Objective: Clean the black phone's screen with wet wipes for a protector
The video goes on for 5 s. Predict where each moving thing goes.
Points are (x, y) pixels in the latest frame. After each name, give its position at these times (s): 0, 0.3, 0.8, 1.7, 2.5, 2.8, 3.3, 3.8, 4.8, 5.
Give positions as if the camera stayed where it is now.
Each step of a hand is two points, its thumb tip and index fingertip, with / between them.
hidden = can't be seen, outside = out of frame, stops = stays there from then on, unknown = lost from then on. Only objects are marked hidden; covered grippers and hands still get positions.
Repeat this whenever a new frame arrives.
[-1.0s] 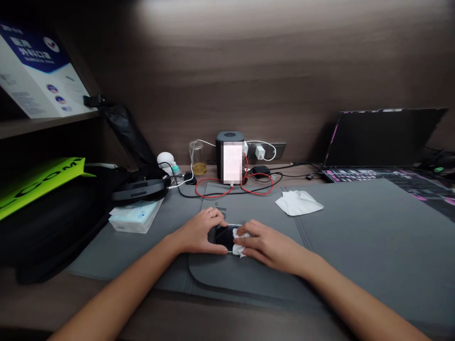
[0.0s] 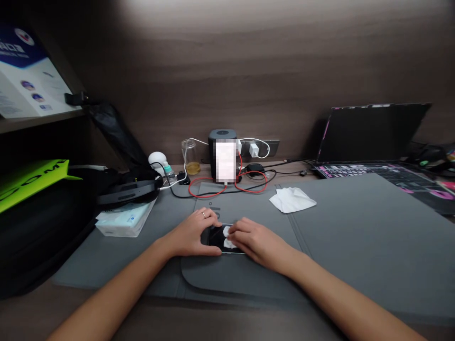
crumpled white wet wipe: (229, 238) (228, 240) (227, 241) (232, 233) (225, 241) (229, 236) (237, 237) (237, 241) (250, 243) (245, 234)
right hand: (234, 239)/(228, 242) (234, 240)/(229, 245) (229, 251)/(220, 242) (233, 235)/(234, 239) (229, 240)/(229, 241) (233, 235)/(236, 241) (237, 239)/(241, 244) (242, 242)/(241, 242) (253, 241)/(255, 245) (250, 236)/(252, 239)

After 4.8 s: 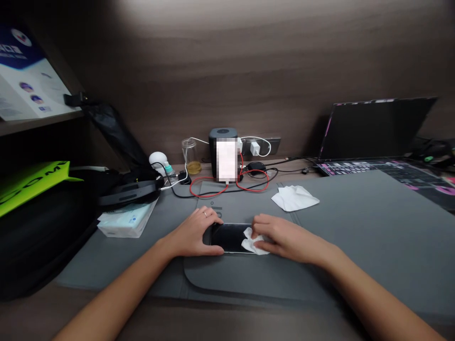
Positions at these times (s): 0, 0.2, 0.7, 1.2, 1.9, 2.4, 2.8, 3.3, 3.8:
crumpled white wet wipe: (252, 242) (247, 232) (253, 241) (235, 239) (229, 240) (229, 242) (232, 241) (224, 240) (224, 239)
right hand: (256, 239)/(258, 243) (253, 234)/(255, 238) (252, 241)/(253, 244) (240, 238)/(239, 239) (236, 248)/(225, 243) (233, 270)/(221, 246) (234, 266)/(227, 250) (232, 273)/(220, 246) (227, 272)/(218, 246)

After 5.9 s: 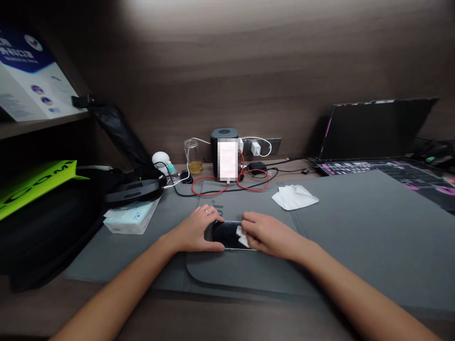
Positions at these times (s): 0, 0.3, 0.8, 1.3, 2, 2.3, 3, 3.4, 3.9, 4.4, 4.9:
right hand: (248, 236)/(249, 240) (248, 238)/(247, 241) (249, 232)/(250, 236) (247, 234)/(247, 237) (247, 235)/(245, 239) (242, 233)/(242, 237) (240, 232)/(242, 234) (239, 231)/(242, 233) (245, 228)/(249, 232) (244, 226)/(246, 230) (238, 231)/(242, 234)

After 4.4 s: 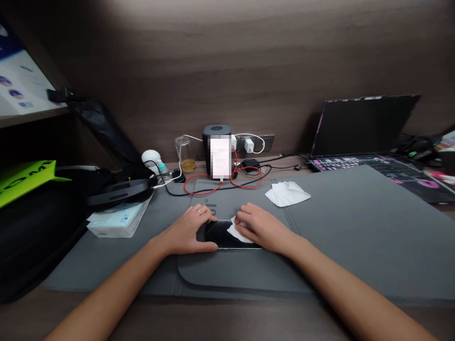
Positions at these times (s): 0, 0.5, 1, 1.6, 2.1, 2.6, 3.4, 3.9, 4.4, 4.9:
crumpled white wet wipe: (237, 231) (234, 235) (235, 235) (237, 230) (240, 228) (229, 237) (234, 230) (236, 232) (228, 236) (233, 236)
right hand: (237, 224)/(239, 227) (231, 229)/(235, 232) (233, 230)/(235, 231) (234, 225)/(236, 229) (239, 226)/(237, 229) (234, 233)/(233, 235) (235, 227)/(236, 233) (235, 230)/(236, 236) stops

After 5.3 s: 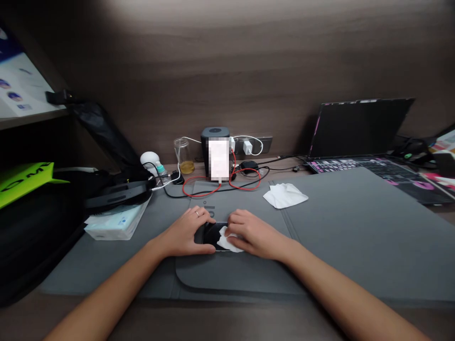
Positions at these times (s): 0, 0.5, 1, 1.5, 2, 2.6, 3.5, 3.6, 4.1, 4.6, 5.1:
crumpled white wet wipe: (227, 241) (232, 233) (227, 239) (234, 233) (228, 236) (224, 239) (229, 233) (222, 241) (226, 235) (232, 240) (249, 237)
right hand: (230, 235)/(231, 238) (230, 233)/(230, 234) (227, 236)/(226, 237) (229, 231)/(230, 234) (229, 233)/(229, 235) (227, 236)/(226, 235) (227, 234)/(227, 237) (225, 238)/(221, 238) (224, 236)/(218, 237) (236, 238)/(231, 242) (242, 236)/(240, 242)

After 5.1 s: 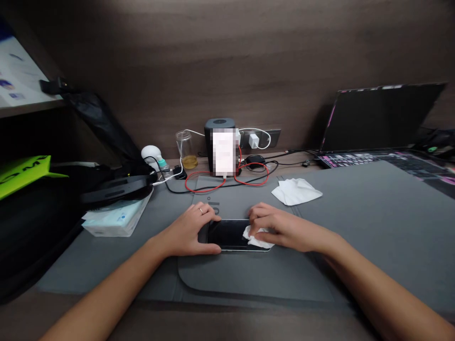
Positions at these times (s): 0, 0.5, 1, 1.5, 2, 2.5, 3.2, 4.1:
crumpled white wet wipe: (257, 238) (239, 240) (235, 238) (239, 234) (234, 240) (229, 234) (231, 238) (240, 237)
right hand: (251, 236)/(247, 242) (243, 238)/(240, 242) (237, 237)/(235, 241) (238, 233)/(234, 235) (234, 238)/(230, 239) (233, 234)/(228, 235) (231, 237)/(226, 237) (226, 173)/(232, 147)

